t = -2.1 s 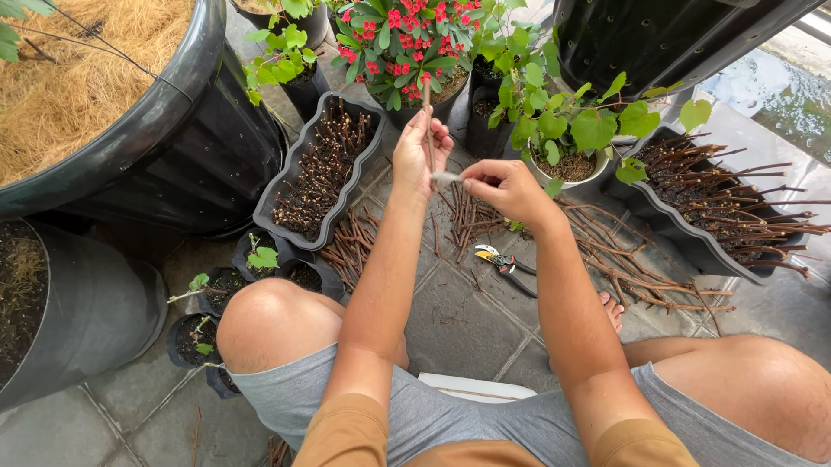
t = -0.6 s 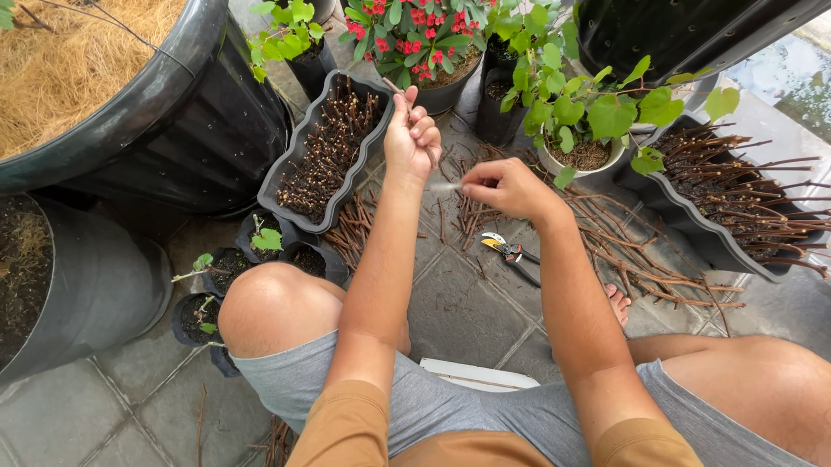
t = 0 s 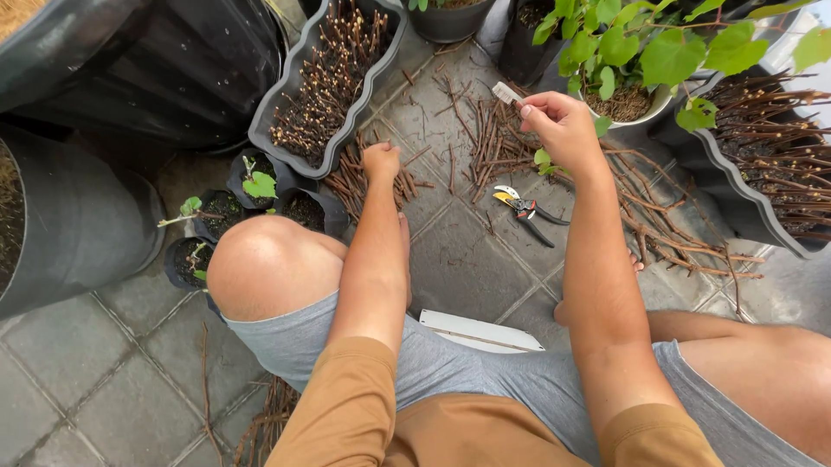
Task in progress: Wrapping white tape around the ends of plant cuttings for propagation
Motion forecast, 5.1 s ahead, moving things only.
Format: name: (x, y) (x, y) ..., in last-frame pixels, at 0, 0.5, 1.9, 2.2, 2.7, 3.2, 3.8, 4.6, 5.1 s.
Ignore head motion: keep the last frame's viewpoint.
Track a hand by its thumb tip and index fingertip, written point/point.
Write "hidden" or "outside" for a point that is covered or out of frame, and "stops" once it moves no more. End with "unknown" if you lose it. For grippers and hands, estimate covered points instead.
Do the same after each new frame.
brown plant cutting: hidden hidden hidden hidden (462, 122) (526, 50) (506, 24) (509, 27) (493, 31)
small white-headed brush: (517, 104) (497, 140) (481, 169) (481, 174) (487, 136) (535, 112) (524, 109) (532, 107) (520, 126)
left hand: (405, 142)/(393, 139) (379, 151)/(370, 149) (428, 142)/(416, 127) (430, 134)/(421, 123) (460, 120)/(459, 118) (525, 82)/(523, 68) (505, 50)/(511, 48) (503, 50)/(519, 50) (490, 49)/(507, 47)
right hand: (524, 111)/(518, 104) (491, 154)/(489, 148) (480, 180)/(480, 163) (479, 181)/(484, 172) (482, 147)/(479, 142) (509, 125)/(521, 113) (529, 113)/(522, 108) (540, 113)/(529, 113) (527, 128)/(520, 130)

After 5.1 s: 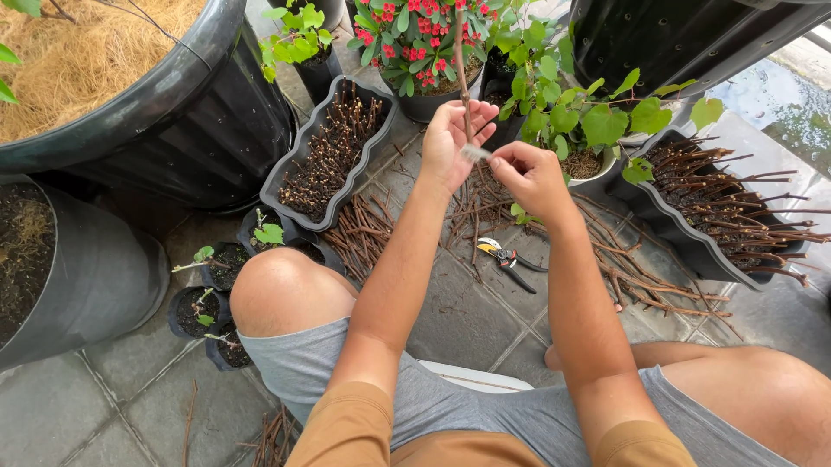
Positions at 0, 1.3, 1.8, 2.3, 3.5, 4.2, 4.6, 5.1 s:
brown plant cutting: (465, 93) (499, 99) (498, 106) (490, 109) (497, 112) (524, 121) (526, 129) (520, 119)
small white-headed brush: (491, 158) (533, 136) (537, 136) (527, 140) (544, 139) (553, 131) (551, 132) (558, 138)
left hand: (464, 106)/(476, 104) (505, 126)/(515, 116) (497, 128)/(512, 122) (491, 135)/(493, 133) (488, 140)/(492, 129) (518, 155)/(520, 128) (519, 161)/(524, 134) (520, 156)/(524, 125)
right hand: (496, 160)/(491, 162) (504, 147)/(509, 137) (500, 148)/(506, 141) (497, 153)/(504, 144) (512, 143)/(511, 136) (523, 143)/(523, 137) (526, 152)/(525, 149) (530, 145)/(526, 145)

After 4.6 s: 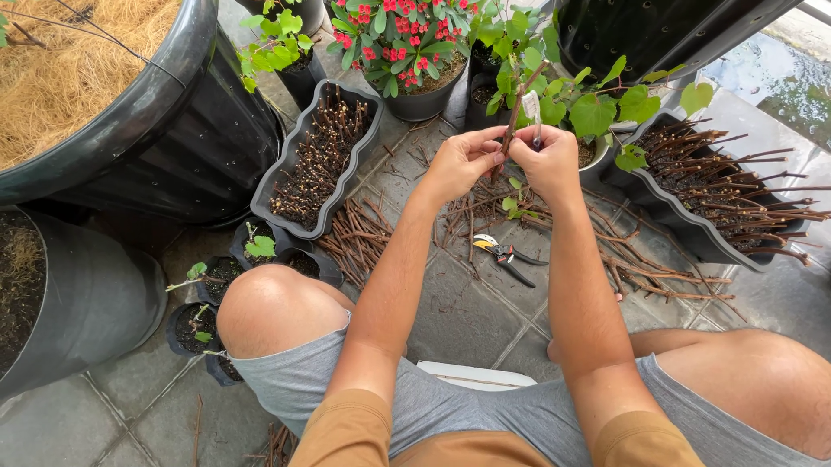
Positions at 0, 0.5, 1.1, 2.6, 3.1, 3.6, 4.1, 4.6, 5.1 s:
brown plant cutting: (512, 122) (504, 113) (498, 109) (457, 106) (475, 110) (490, 110) (479, 93) (474, 97) (474, 100)
small white-headed brush: (536, 125) (543, 130) (529, 129) (521, 142) (511, 138) (509, 141) (523, 142) stops
left hand: (507, 156)/(509, 127) (507, 151)/(509, 119) (501, 149)/(496, 115) (472, 119)/(469, 97) (491, 130)/(487, 106) (501, 142)/(496, 118) (485, 125)/(478, 102) (484, 148)/(485, 128) (479, 152)/(478, 132)
right hand: (513, 146)/(511, 143) (516, 139)/(512, 139) (502, 146)/(499, 139) (508, 157)/(503, 159) (488, 152)/(488, 150) (496, 154)/(496, 162) (486, 157)/(488, 143) stops

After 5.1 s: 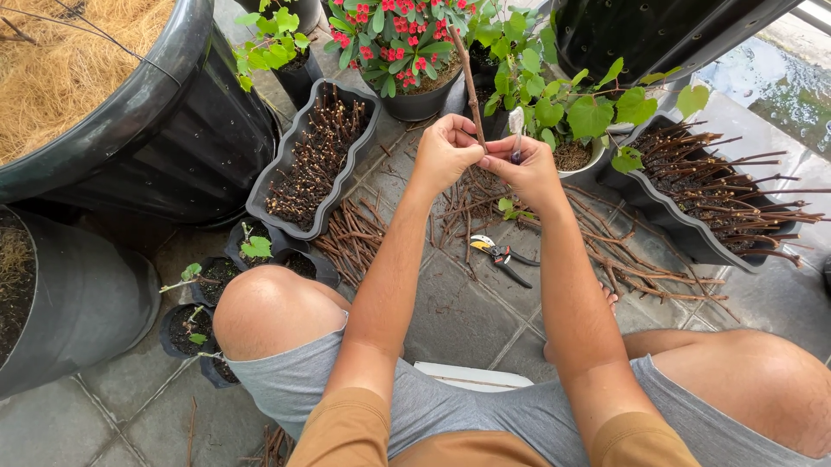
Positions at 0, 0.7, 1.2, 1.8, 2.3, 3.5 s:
left hand: (478, 152)/(476, 131) (481, 140)/(488, 129) (485, 144)/(488, 139) (488, 140)/(490, 134) (486, 140)/(491, 136) (470, 117)/(473, 113)
right hand: (481, 161)/(487, 148) (497, 144)/(499, 136) (486, 152)/(491, 142) (488, 147)/(491, 139) (485, 150)/(488, 141) (481, 151)/(488, 137)

